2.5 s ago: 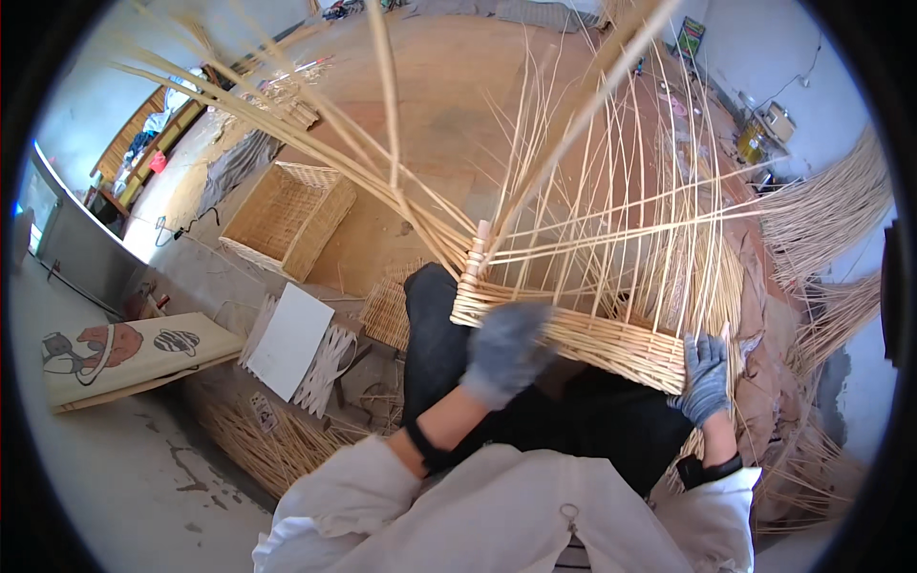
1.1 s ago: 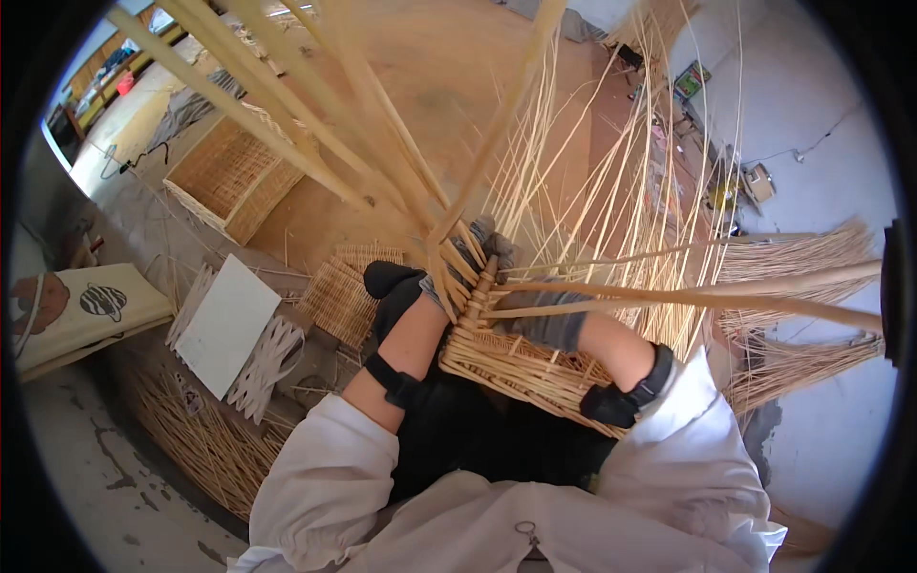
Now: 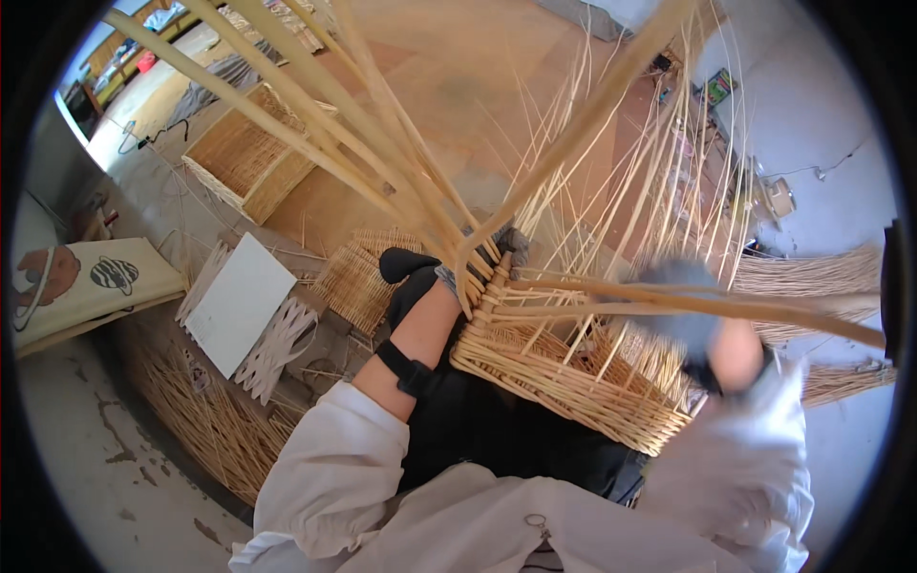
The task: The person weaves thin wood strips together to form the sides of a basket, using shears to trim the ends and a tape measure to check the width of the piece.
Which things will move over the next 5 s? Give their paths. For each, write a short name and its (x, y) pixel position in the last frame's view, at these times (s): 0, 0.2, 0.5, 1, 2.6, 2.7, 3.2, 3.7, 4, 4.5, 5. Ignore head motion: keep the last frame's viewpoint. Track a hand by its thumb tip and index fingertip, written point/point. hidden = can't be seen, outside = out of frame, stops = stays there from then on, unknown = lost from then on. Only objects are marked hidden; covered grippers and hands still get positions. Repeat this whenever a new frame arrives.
partly woven wicker basket with long upright strips: (573, 365) (570, 359) (568, 369) (578, 372) (583, 373) (579, 381) (576, 378) (576, 385) (571, 387) (594, 390) (572, 381)
left hand: (510, 211)/(520, 241) (513, 210)/(519, 237) (458, 246)/(473, 237) (534, 326)/(508, 317) (586, 326)/(564, 284) (584, 367)/(570, 337) (617, 361)/(589, 337) (636, 405)/(618, 387) (643, 388)/(618, 368) (667, 384)/(672, 340) (658, 402)/(646, 382)
right hand: (607, 309)/(607, 299) (595, 398)/(592, 378) (591, 395)/(589, 376) (595, 389)/(584, 370) (638, 388)/(642, 388) (669, 402)/(667, 401) (693, 386)/(696, 369) (700, 401)/(710, 375) (721, 375)/(726, 351) (717, 418)/(714, 412) (703, 375)/(700, 373)

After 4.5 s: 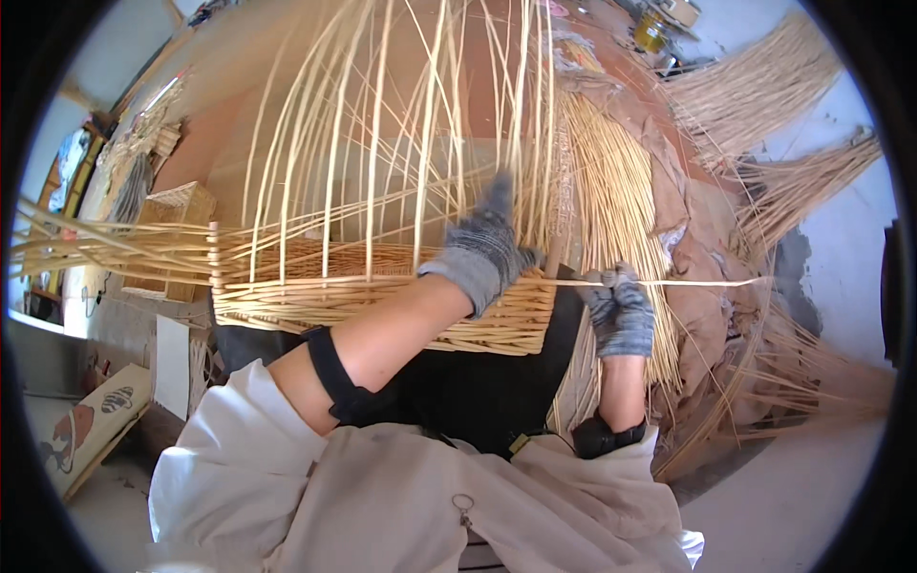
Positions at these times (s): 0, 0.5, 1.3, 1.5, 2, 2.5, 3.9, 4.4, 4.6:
partly woven wicker basket with long upright strips: (384, 294) (381, 294) (322, 284) (285, 286) (264, 302) (321, 296) (356, 291) (377, 280) (367, 283)
left hand: (513, 240)/(481, 184) (527, 267)/(501, 252) (287, 272)/(266, 264) (289, 264)/(268, 259) (241, 216)/(260, 202) (233, 201)/(263, 192) (232, 269)/(220, 264) (288, 251)/(280, 269) (286, 258)/(274, 267)
right hand: (630, 250)/(619, 244) (590, 204)/(582, 203) (197, 261)/(230, 248) (174, 258)/(201, 248) (177, 296)/(191, 295) (321, 233)/(317, 257) (366, 241)/(363, 247) (352, 242)/(348, 240) (374, 246)/(373, 242)

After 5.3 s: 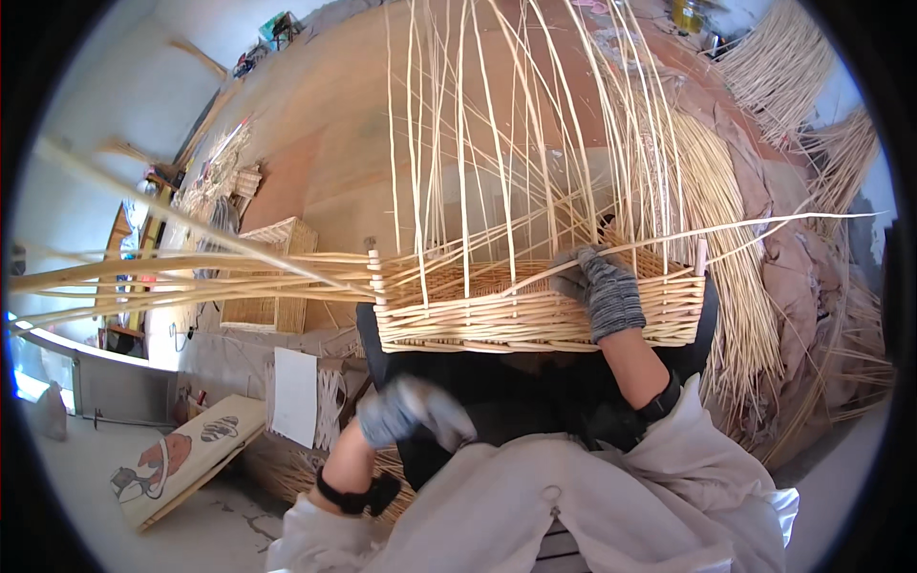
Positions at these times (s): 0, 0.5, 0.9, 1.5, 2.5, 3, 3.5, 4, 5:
left hand: (462, 394)/(471, 377) (502, 296)/(483, 297) (503, 303)/(486, 293) (489, 247)/(447, 194) (578, 269)/(558, 278) (600, 265)/(551, 269) (649, 273)/(620, 277) (665, 297)/(629, 256) (437, 315)/(415, 300)
right hand: (581, 250)/(579, 245) (514, 191)/(522, 179) (587, 170)/(586, 166) (650, 253)/(644, 256) (566, 178)/(564, 155) (696, 258)/(687, 231) (678, 197)/(680, 164) (746, 256)/(737, 256) (493, 231)/(493, 229)

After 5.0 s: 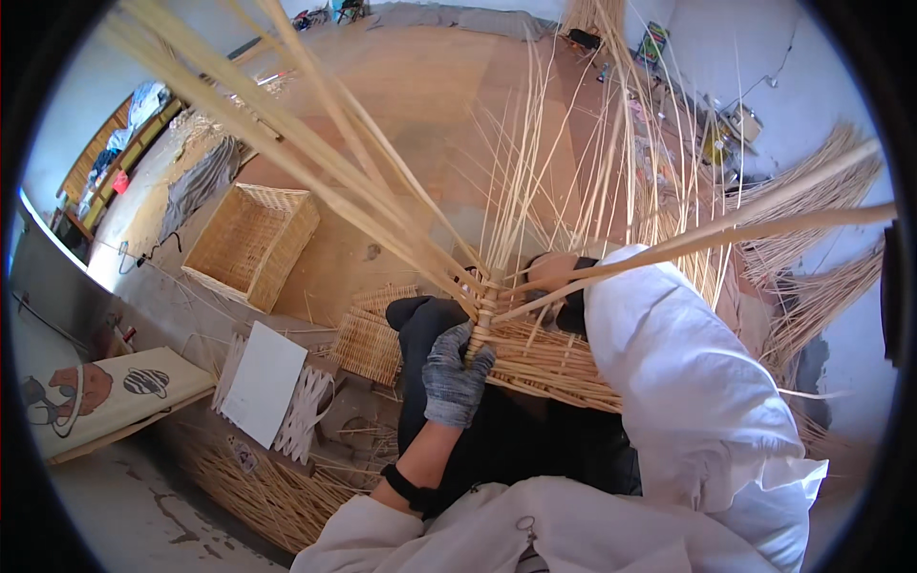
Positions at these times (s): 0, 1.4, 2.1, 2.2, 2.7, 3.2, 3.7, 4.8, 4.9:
left hand: (484, 350)/(465, 329) (467, 306)/(457, 279) (395, 307)/(400, 300) (478, 336)/(469, 318) (506, 333)/(486, 337) (539, 325)/(506, 298) (587, 359)/(564, 354) (614, 388)/(601, 331) (627, 373)/(609, 323)
right hand: (545, 289)/(544, 288) (609, 315)/(590, 336) (568, 307)/(555, 321) (558, 312)/(549, 323) (555, 228)/(566, 214) (617, 324)/(618, 307) (664, 337)/(663, 333) (703, 365)/(695, 370) (703, 367)/(696, 372)

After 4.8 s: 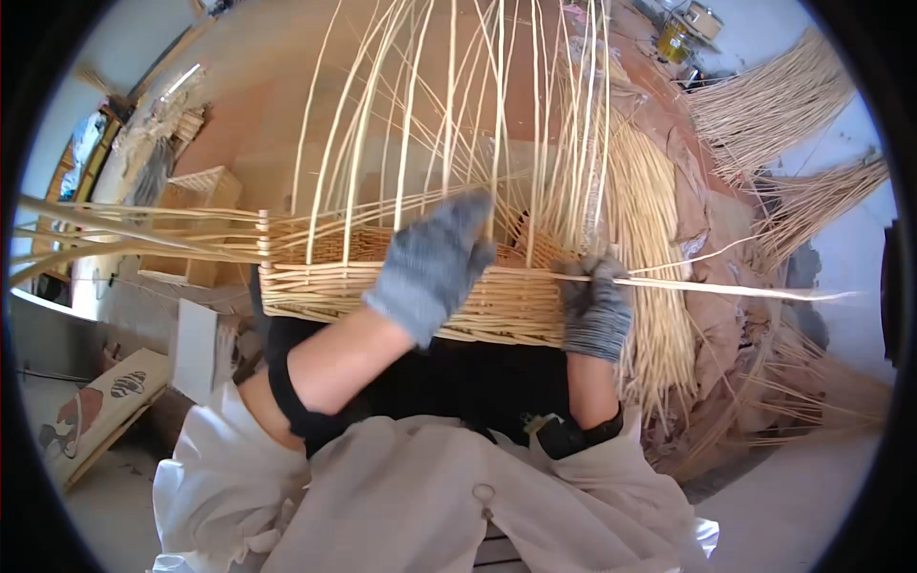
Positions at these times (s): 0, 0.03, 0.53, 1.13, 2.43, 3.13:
partly woven wicker basket with long upright strips: (423, 284) (423, 285) (428, 285) (446, 281) stops
left hand: (472, 308)/(457, 241) (488, 288)/(466, 229) (524, 261)/(491, 267) (586, 273)/(568, 258) (691, 326)/(678, 315) (575, 280)/(582, 262)
right hand: (613, 272)/(600, 280) (618, 275)/(606, 281) (612, 137)/(606, 129) (656, 222)/(663, 222) (616, 253)/(605, 250) (604, 286)/(612, 284)

